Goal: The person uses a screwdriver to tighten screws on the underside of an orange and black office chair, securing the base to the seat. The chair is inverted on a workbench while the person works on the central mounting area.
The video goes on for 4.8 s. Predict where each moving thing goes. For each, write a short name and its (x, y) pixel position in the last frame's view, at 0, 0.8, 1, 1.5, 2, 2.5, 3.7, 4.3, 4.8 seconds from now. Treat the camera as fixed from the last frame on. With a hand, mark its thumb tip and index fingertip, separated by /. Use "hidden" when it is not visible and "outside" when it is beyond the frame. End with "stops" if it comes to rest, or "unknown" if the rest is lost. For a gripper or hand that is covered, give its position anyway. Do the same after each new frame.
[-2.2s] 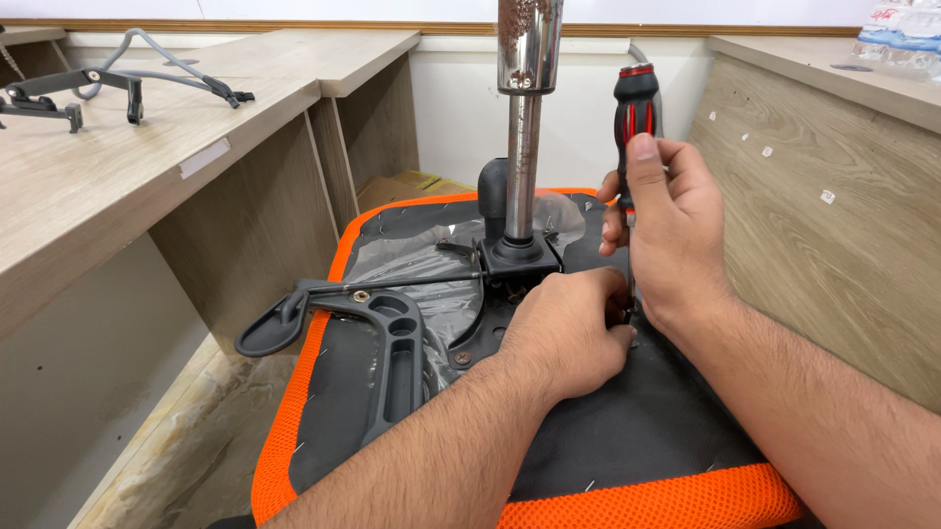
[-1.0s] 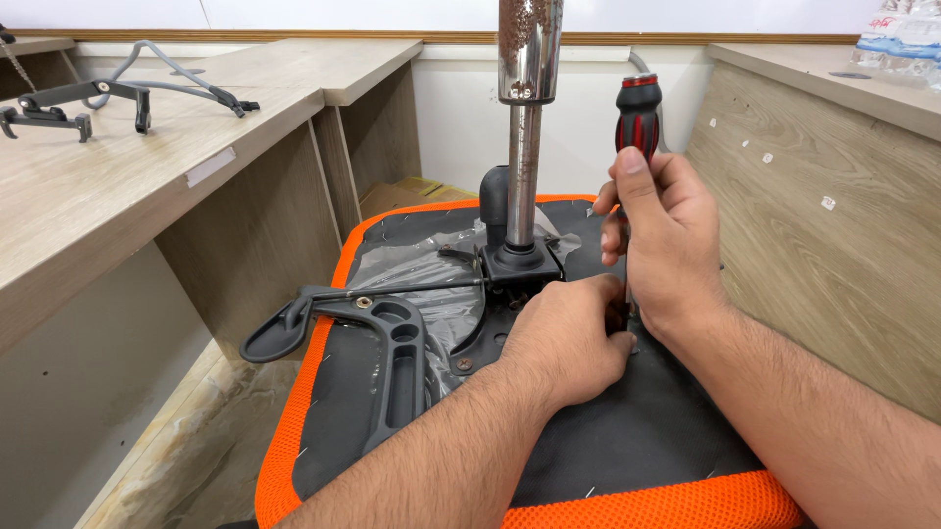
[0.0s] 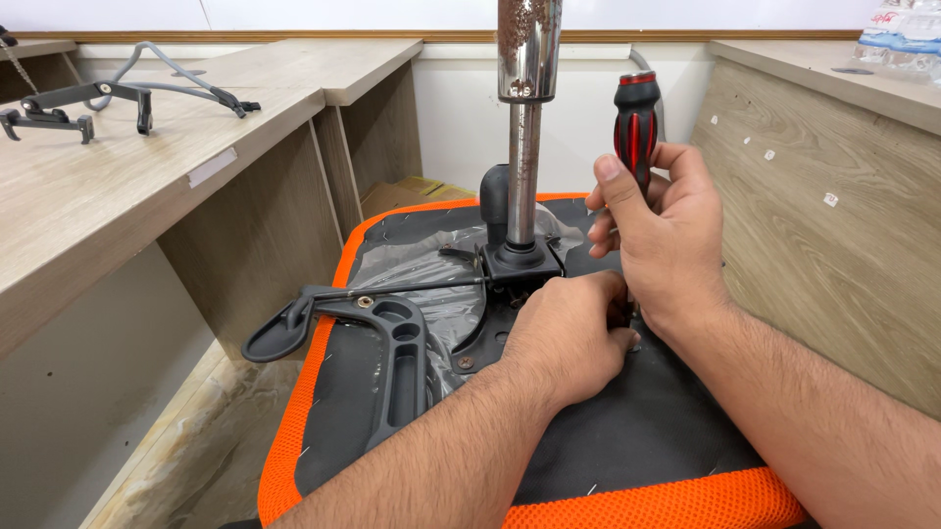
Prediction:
red and black screwdriver: (635, 144) (624, 140) (615, 145) (624, 139) (629, 141) (667, 136) (635, 143) (629, 144) (659, 139)
right hand: (612, 160)/(622, 164) (633, 151)/(610, 171) (608, 160)/(609, 169) (633, 147)/(608, 176) (658, 141)/(625, 176) (693, 138)/(644, 162) (613, 165)/(636, 164) (606, 161)/(605, 166) (634, 154)/(620, 167)

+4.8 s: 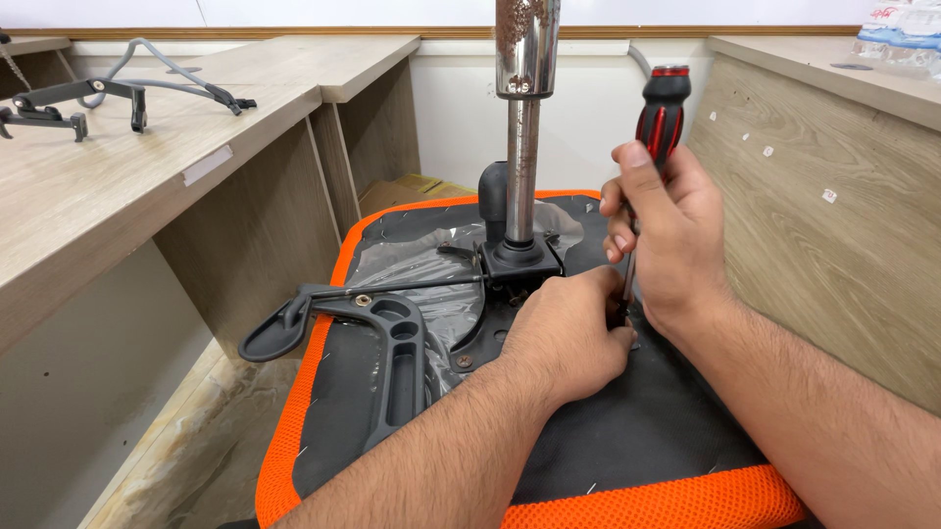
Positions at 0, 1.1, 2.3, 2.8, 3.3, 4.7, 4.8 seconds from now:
red and black screwdriver: (659, 135) (622, 140) (619, 139) (636, 135) (617, 138) stops
right hand: (633, 150)/(619, 163) (633, 150)/(593, 168) (633, 149)/(594, 173) (644, 145)/(610, 155) (624, 152)/(586, 165) (612, 157)/(588, 168) (602, 163)/(599, 169)

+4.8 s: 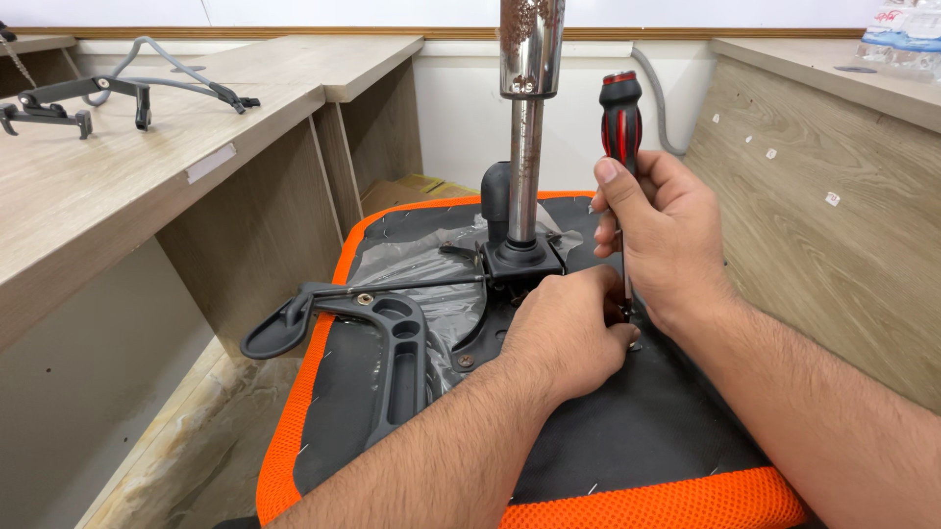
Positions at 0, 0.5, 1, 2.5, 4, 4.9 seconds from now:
red and black screwdriver: (622, 140) (629, 142) (652, 139) (634, 136) (632, 142) (620, 145)
right hand: (605, 164)/(602, 170) (606, 164)/(618, 164) (613, 166)/(642, 159) (641, 143)/(611, 166) (612, 158)/(610, 167) (616, 158)/(597, 168)

